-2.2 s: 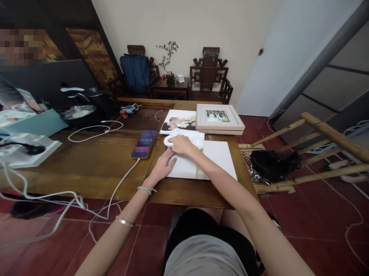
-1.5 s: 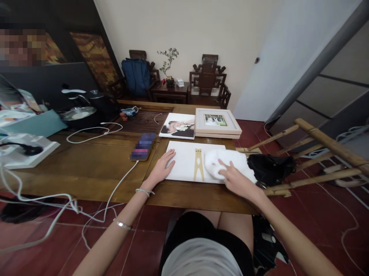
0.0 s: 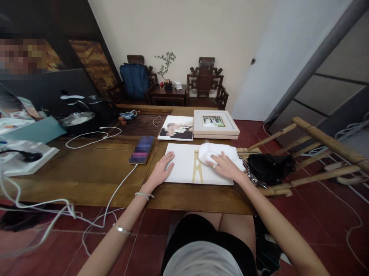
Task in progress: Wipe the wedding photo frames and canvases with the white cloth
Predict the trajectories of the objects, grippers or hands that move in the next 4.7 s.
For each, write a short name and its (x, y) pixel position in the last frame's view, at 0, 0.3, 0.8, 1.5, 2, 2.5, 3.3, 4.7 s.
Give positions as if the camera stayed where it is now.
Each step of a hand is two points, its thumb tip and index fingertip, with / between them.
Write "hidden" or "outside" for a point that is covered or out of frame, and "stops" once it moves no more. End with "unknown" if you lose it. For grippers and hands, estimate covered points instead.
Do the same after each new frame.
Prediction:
white cloth: (220, 156) (209, 154) (206, 169) (201, 173) (195, 149) (189, 170) (202, 147) (222, 159)
right hand: (208, 162)/(209, 163) (196, 158)/(194, 156) (197, 182)/(191, 181) (188, 192)/(183, 189) (180, 156)/(178, 153) (187, 189)/(183, 189) (183, 141)/(186, 142) (210, 165)/(211, 168)

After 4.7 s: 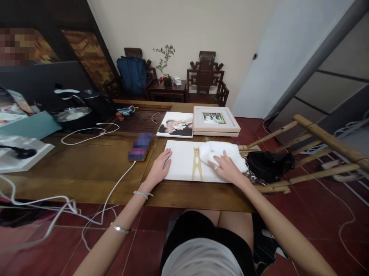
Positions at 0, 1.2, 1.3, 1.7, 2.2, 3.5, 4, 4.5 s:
white cloth: (222, 156) (215, 181) (215, 181) (206, 145) (204, 180) (198, 147) (186, 171) (186, 143)
right hand: (210, 163)/(211, 165) (214, 204)/(203, 204) (214, 204)/(202, 203) (200, 152)/(192, 148) (201, 204)/(189, 202) (190, 157)/(183, 153) (186, 191)/(178, 193) (178, 150)/(172, 147)

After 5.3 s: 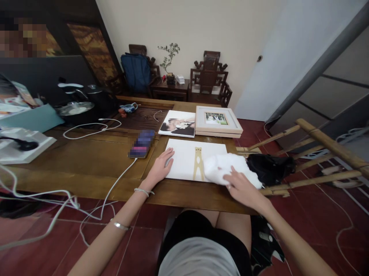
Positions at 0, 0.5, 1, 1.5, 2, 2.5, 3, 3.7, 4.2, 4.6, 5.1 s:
white cloth: (229, 169) (222, 151) (227, 168) (225, 155) (224, 164) (222, 156) (211, 161) (217, 146) (198, 169) (197, 152) (197, 163)
right hand: (231, 184)/(222, 184) (220, 156)/(215, 156) (226, 181)/(218, 181) (222, 163)/(217, 164) (223, 177)/(215, 177) (219, 165)/(212, 165) (206, 178)/(196, 174) (209, 151)/(203, 149) (184, 186)/(179, 182) (191, 164)/(182, 159) (188, 179)/(180, 175)

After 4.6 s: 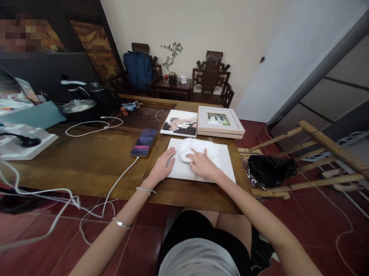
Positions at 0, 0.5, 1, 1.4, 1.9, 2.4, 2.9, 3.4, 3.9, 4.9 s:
white cloth: (199, 153) (200, 163) (200, 154) (185, 159) (201, 149) (193, 141) (232, 173) (226, 152) (230, 173) (212, 167)
left hand: (175, 159)/(178, 152) (175, 159)/(178, 152) (176, 159)/(178, 152) (164, 150)/(171, 143) (177, 159)/(179, 152) stops
right hand: (193, 164)/(184, 159) (190, 179)/(182, 175) (190, 167)/(182, 160) (178, 178)/(171, 178) (192, 159)/(185, 156) (185, 143)/(179, 142) (235, 193)/(226, 196) (225, 161)/(220, 162) (228, 190)/(220, 190) (204, 187)/(195, 182)

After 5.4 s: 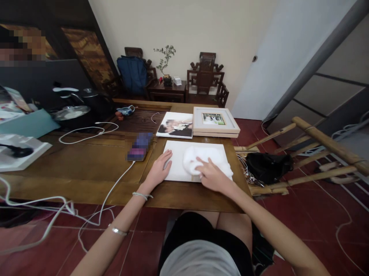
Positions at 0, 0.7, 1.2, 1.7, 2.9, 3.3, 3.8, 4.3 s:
white cloth: (207, 162) (198, 183) (198, 145) (186, 171) (222, 150) (225, 176) (218, 143) (228, 183)
left hand: (172, 161)/(175, 154) (172, 161)/(175, 154) (172, 160)/(175, 154) (162, 154)/(165, 145) unknown
right hand: (202, 175)/(194, 173) (185, 207)/(181, 201) (188, 154)/(182, 150) (183, 193)/(178, 195) (218, 158)/(213, 159) (230, 193)/(222, 195) (216, 149)/(212, 151) (233, 203)/(222, 203)

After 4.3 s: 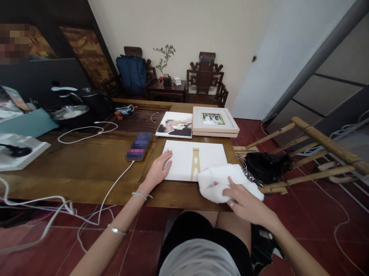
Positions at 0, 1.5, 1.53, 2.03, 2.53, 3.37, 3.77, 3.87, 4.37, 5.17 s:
white cloth: (227, 182) (205, 144) (203, 143) (195, 177) (195, 144) (193, 146) (186, 173) (195, 166) (178, 141) (228, 175)
left hand: (172, 161)/(175, 154) (172, 161)/(174, 154) (172, 161)/(174, 154) (171, 161)/(174, 154) (171, 161)/(174, 154) (167, 156)/(171, 150) (160, 153)/(166, 146) (167, 156)/(171, 150) (171, 160)/(173, 154) (171, 161)/(173, 154)
right hand: (231, 202)/(221, 202) (196, 147)/(191, 146) (193, 147)/(189, 145) (182, 196)/(177, 192) (184, 155)/(179, 150) (180, 157)/(175, 153) (185, 190)/(181, 194) (193, 179)/(188, 182) (171, 144)/(166, 142) (227, 185)/(223, 188)

